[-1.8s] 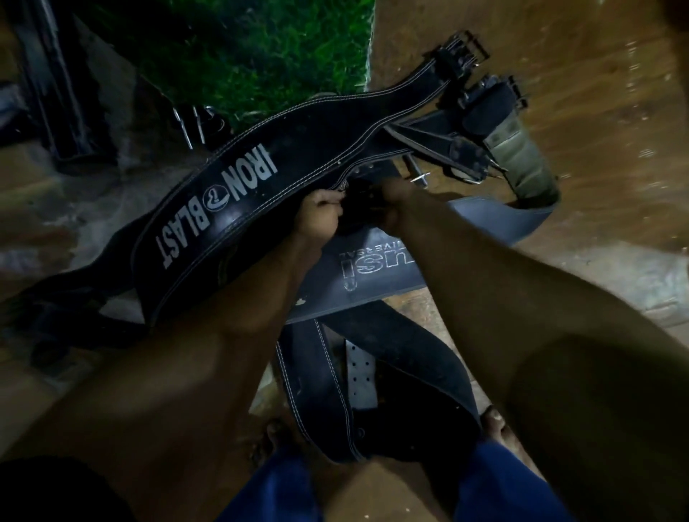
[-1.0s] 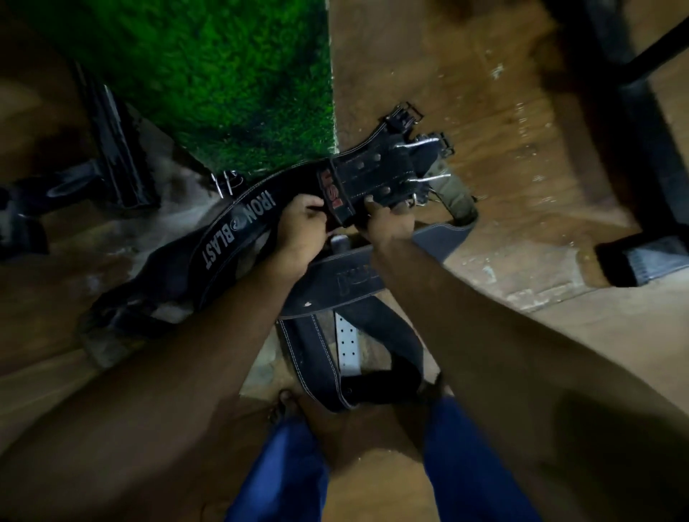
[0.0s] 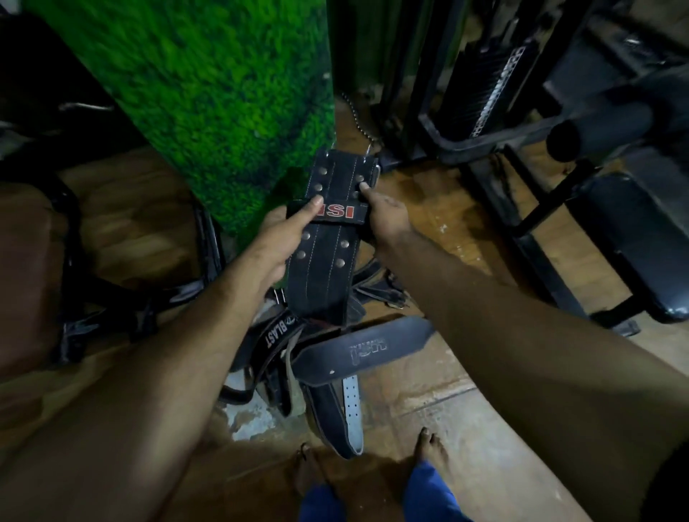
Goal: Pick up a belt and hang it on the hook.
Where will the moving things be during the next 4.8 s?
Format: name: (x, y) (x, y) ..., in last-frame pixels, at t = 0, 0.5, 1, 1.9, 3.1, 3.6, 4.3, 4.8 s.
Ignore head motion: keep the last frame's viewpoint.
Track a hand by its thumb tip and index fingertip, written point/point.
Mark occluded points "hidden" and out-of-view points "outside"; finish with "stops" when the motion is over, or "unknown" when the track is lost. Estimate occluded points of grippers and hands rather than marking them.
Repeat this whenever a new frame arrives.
wide black belt with red USI logo: (321, 291) (338, 305) (262, 138) hidden hidden hidden hidden hidden
left hand: (324, 199)/(321, 212) (207, 6)/(235, 77) unknown
right hand: (357, 187)/(351, 199) (289, 119)/(286, 130) unknown

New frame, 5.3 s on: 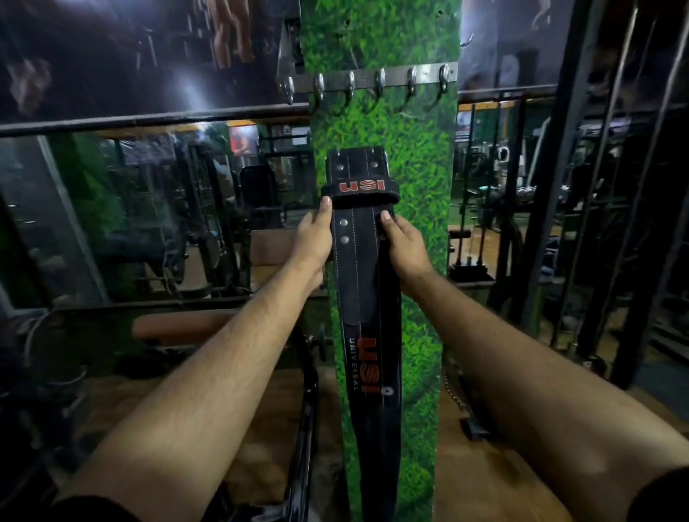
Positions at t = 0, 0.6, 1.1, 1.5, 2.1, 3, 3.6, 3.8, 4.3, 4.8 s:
wide black belt with red USI logo: (371, 361) (392, 374) (430, 338) (434, 302) (427, 276) (425, 307) (418, 316) (420, 319) (421, 321) (428, 360)
left hand: (325, 188)/(336, 210) (373, 224)/(376, 231) (399, 187)/(413, 187) (418, 137)/(423, 134) (424, 106)/(431, 120) (430, 302)/(432, 300) (426, 379)/(418, 386) (426, 407)/(418, 415) (416, 457)/(408, 456) outside
right hand: (378, 214)/(366, 224) (406, 215)/(402, 219) (443, 201)/(440, 202) (461, 143)/(460, 143) (461, 115)/(459, 125) (440, 298)/(438, 312) (432, 383)/(440, 400) (435, 412)/(446, 426) (433, 454)/(442, 450) outside

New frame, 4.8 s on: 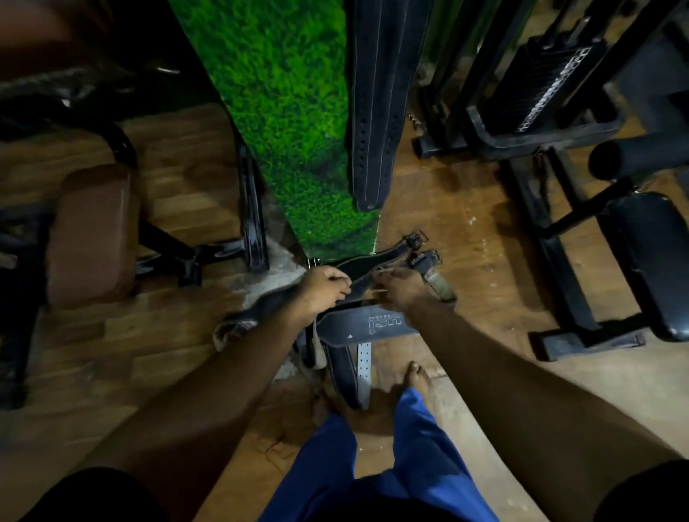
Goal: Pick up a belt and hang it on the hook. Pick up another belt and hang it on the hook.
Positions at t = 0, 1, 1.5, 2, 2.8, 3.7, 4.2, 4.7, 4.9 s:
plain black belt with white stitching: (340, 366) (340, 366) (342, 360) (337, 346) (320, 294) (276, 276) (264, 207) (257, 233) (261, 227)
left hand: (343, 284)/(350, 289) (329, 349)/(333, 352) unknown
right hand: (377, 278)/(376, 282) (349, 340)/(346, 339) (348, 367)/(357, 365) (343, 338)/(344, 348) (329, 281)/(328, 296) (282, 224)/(295, 234) (237, 124)/(248, 128) outside outside

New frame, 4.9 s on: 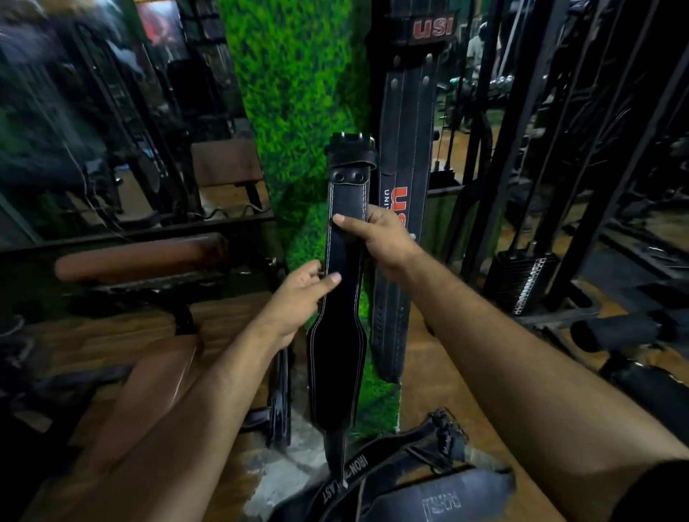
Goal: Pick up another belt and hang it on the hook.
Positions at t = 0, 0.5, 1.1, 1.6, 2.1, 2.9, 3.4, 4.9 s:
plain black belt with white stitching: (337, 355) (358, 322) (369, 264) (346, 261) (342, 276) (318, 255) (315, 236) (291, 296)
left hand: (338, 277)/(345, 272) (351, 171)/(352, 195) (347, 76)/(353, 80) (341, 147)/(336, 137) (337, 235)/(317, 224) outside outside/(242, 18) (299, 129)/(311, 127)
right hand: (335, 224)/(334, 220) (343, 121)/(340, 122) outside (344, 20)/(346, 15) (325, 32)/(325, 26) (281, 145)/(291, 154) (276, 181)/(282, 176) (282, 50)/(285, 72)

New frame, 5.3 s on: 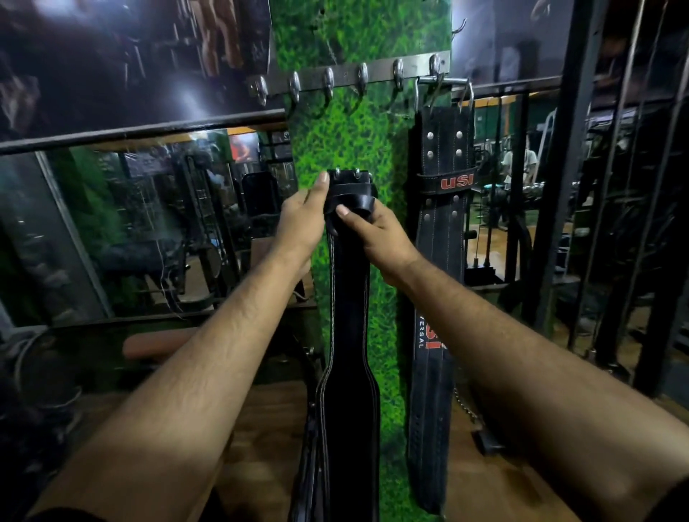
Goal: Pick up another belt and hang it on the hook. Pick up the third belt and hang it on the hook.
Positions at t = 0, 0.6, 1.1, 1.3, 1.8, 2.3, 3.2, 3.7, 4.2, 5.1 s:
plain black belt with white stitching: (350, 414) (416, 385) (372, 372) (362, 357) (398, 329) (409, 335) (391, 335) (379, 339) (402, 382) (434, 504)
left hand: (327, 178)/(339, 191) (357, 175)/(361, 190) (368, 150)/(371, 147) (373, 127)/(380, 136) (378, 94)/(380, 116) (385, 110)/(391, 121) (400, 309)/(400, 303) (397, 415)/(379, 435) outside outside
right hand: (341, 211)/(337, 206) (360, 197)/(393, 173) (378, 177)/(394, 156) (385, 153)/(392, 146) (391, 108)/(398, 109) (399, 139)/(415, 123) (408, 316)/(407, 308) (396, 423)/(395, 426) outside outside

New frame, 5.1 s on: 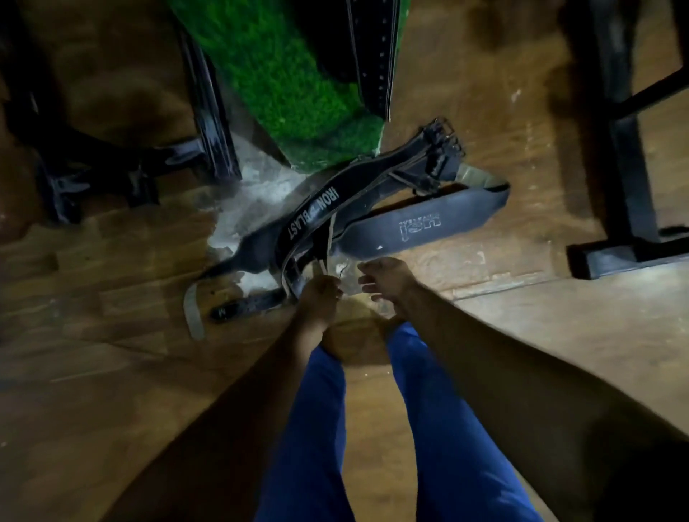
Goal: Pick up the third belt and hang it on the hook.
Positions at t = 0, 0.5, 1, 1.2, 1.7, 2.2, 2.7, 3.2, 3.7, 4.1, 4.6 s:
black belt with red and white star logo: (319, 248) (316, 246) (328, 244) (322, 230) (342, 208) (296, 238) (191, 289) outside hidden hidden hidden
left hand: (332, 290)/(338, 286) (316, 259)/(317, 266) (318, 250)/(322, 250) (313, 224)/(312, 227) (320, 193)/(322, 196) (257, 206)/(252, 195) unknown
right hand: (360, 268)/(365, 274) (319, 256)/(328, 253) (329, 260)/(327, 256) (325, 249)/(319, 247) (337, 202)/(340, 205) (267, 178)/(286, 198) unknown

